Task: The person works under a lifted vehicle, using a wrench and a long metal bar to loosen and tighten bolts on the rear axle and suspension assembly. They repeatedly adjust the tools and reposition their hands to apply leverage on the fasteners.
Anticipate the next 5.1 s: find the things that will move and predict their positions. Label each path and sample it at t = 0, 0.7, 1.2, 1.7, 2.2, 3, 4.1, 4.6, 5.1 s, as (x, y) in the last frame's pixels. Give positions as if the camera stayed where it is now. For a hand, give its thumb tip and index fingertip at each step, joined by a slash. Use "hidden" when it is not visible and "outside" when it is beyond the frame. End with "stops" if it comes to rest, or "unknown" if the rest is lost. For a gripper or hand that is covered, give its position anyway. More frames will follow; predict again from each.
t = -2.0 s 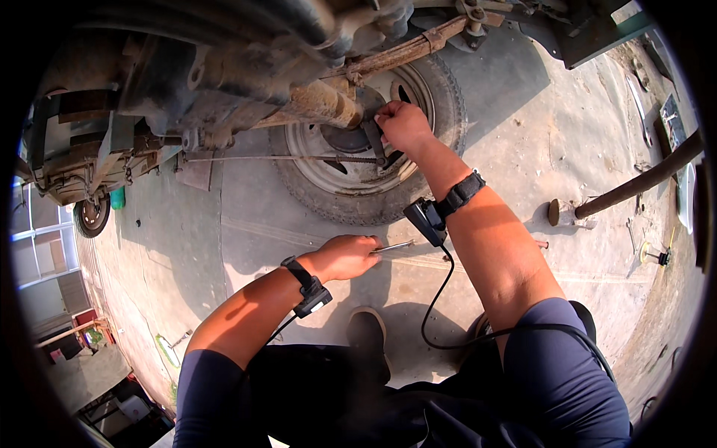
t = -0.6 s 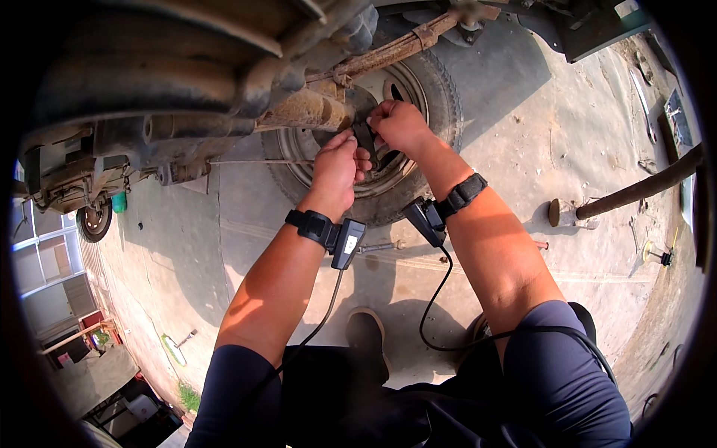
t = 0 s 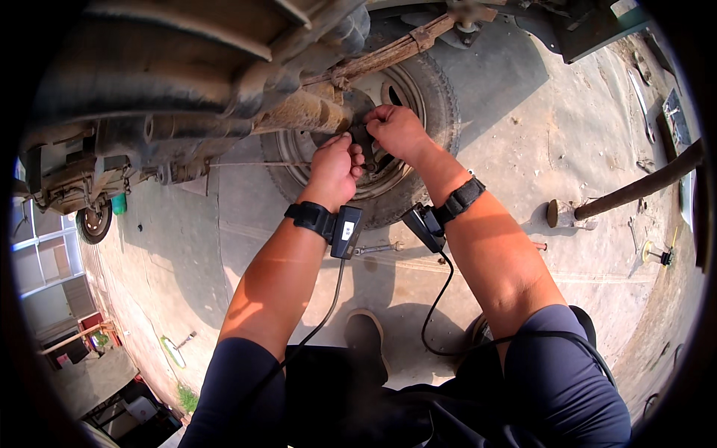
left hand: (347, 134)/(349, 137) (348, 134)/(351, 141) (354, 171)/(353, 164) (350, 170)/(353, 164) (349, 168)/(350, 158) (342, 138)/(342, 139) (341, 131)/(343, 139) stops
right hand: (370, 125)/(366, 124) (379, 127)/(373, 129) (376, 161)/(386, 160) (363, 171)/(380, 169) (362, 167)/(378, 161) (363, 167)/(377, 154) (360, 169)/(373, 159) (376, 171)/(382, 172) (363, 161)/(370, 165)

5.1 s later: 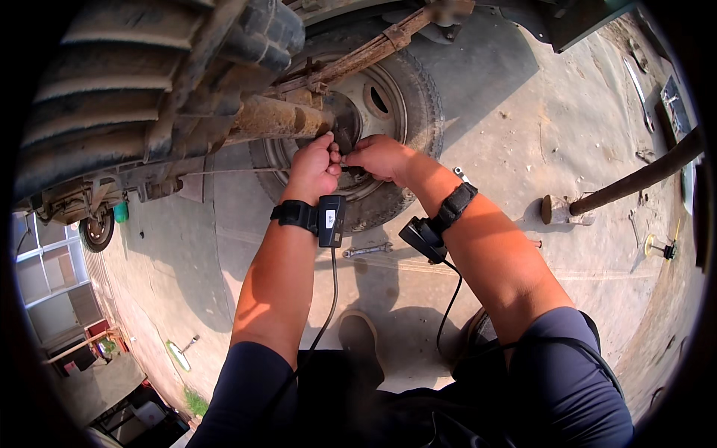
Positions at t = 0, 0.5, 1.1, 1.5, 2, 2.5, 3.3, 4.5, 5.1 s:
short rusty bolt: hidden hidden hidden hidden (314, 164) (323, 189) (415, 268) hidden hidden
red metal pry bar: (534, 243) (534, 243) (534, 243) (534, 243) (534, 243) (534, 243) (534, 243) (443, 223) (427, 192)
left hand: (330, 132)/(328, 141) (329, 133)/(325, 140) (326, 136)/(324, 143) (314, 145)/(314, 148) (310, 163)/(311, 167) (316, 187)/(320, 193) (410, 270)/(412, 263) (451, 255)/(450, 247) (445, 206)/(450, 207)
right hand: (347, 164)/(356, 168) (344, 167)/(354, 164) (342, 167)/(354, 159) (343, 168)/(356, 160) (344, 164)/(358, 160) (341, 149)/(347, 154) (493, 180)/(488, 179) (435, 212)/(440, 213) (414, 193)/(416, 185)

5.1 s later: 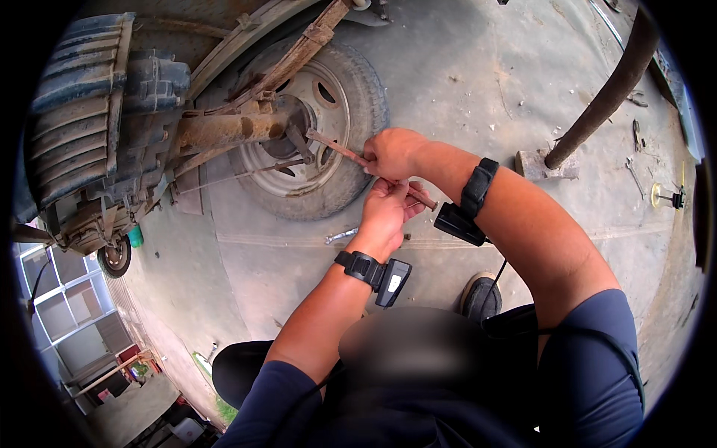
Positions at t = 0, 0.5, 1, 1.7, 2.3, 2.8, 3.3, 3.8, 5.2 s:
flat dark metal brake lever: (299, 142) (299, 142) (299, 142) (299, 142) (299, 142) (297, 142) (294, 137) (306, 169) (332, 182)
long thin brake rod: (241, 176) (241, 176) (241, 176) (241, 176) (241, 176) (239, 176) (238, 176) (241, 191) (243, 197)
red metal pry bar: (372, 167) (371, 160) (365, 160) (363, 152) (381, 131) (388, 111) (387, 111) (384, 109) (431, 99)
left hand: (405, 179)/(410, 180) (399, 164)/(404, 161) (399, 162)/(405, 160) (397, 150)/(408, 151) (313, 153)/(293, 154) (310, 149)/(302, 159) (306, 137)/(296, 152) (318, 168)/(307, 179) (335, 190)/(319, 176)
right hand: (370, 171)/(375, 164) (383, 166)/(405, 174) (391, 159)/(403, 174) (391, 145)/(403, 166) (416, 128)/(443, 145) (429, 114)/(456, 136) (427, 115)/(451, 139) (422, 114)/(446, 136) (452, 111)/(462, 135)

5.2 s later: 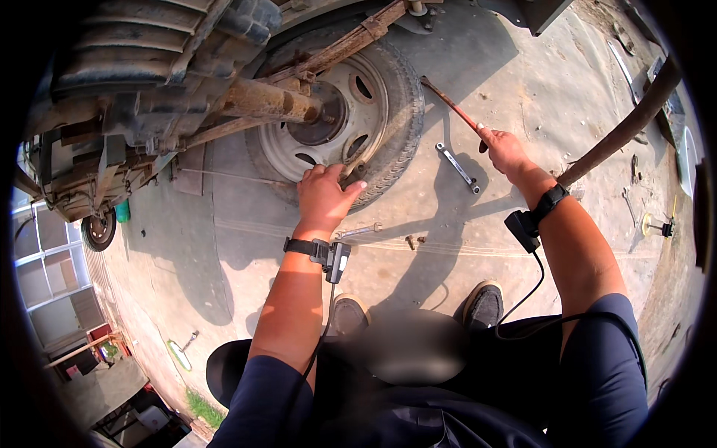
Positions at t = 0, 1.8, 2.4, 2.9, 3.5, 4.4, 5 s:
flat dark metal brake lever: (353, 177) (345, 189) (420, 204) (431, 205) (445, 207) stops
red metal pry bar: (459, 112) (460, 127) stops
left hand: (357, 185)/(342, 169) (330, 204)/(330, 195) (330, 206)/(328, 193) (371, 196)/(359, 184) (511, 303)/(496, 290) outside unknown
right hand: (478, 126)/(483, 150) (369, 196)/(363, 193) (429, 206)/(429, 205) (414, 158)/(411, 142) (529, 359)/(538, 309) unknown

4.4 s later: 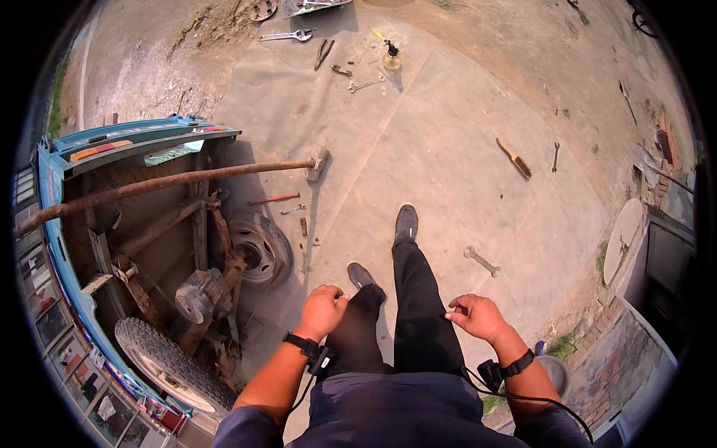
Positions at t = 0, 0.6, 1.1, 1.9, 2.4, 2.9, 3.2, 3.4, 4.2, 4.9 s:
left hand: (346, 297)/(340, 297) (321, 214)/(315, 217) (294, 140)/(288, 148) (303, 66)/(297, 78) (307, 54)/(300, 66) (305, 68)/(299, 78) (315, 64)/(308, 75) (315, 66)/(307, 76) (378, 83)/(370, 81) (479, 133)/(468, 125)
right hand: (449, 316)/(454, 308) (479, 225)/(481, 218) (467, 128)/(468, 129) (487, 59)/(487, 65) (485, 61)/(484, 68) (485, 57)/(484, 63) (494, 83)/(491, 93) (493, 108)/(490, 120) (473, 243)/(465, 248) (504, 275)/(494, 277)

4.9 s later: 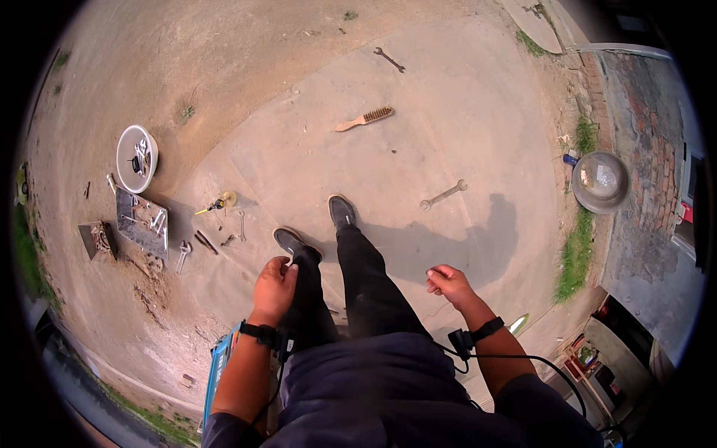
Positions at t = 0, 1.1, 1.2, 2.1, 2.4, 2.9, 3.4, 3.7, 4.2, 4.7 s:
crumpled brown rag: (146, 166) (146, 166) (146, 166) (146, 166) (146, 166) (146, 166) (142, 158) (112, 186) (125, 221) (126, 229)
left hand: (295, 267)/(287, 262) (280, 316)/(284, 315) (280, 310)/(285, 309) (250, 288)/(257, 289) (232, 284)/(239, 285) (210, 222)/(216, 224) (190, 196)/(196, 197) (126, 186)/(136, 181) (141, 206)/(145, 210) (135, 213)/(138, 221)
right hand: (431, 272)/(428, 274) (276, 163)/(287, 161) (272, 142)/(284, 140) (192, 116)/(205, 110) (147, 139)/(153, 132) (150, 155)/(148, 153) (141, 149)/(143, 147) (122, 168)/(126, 163) (130, 216)/(143, 211) (140, 213)/(147, 213)

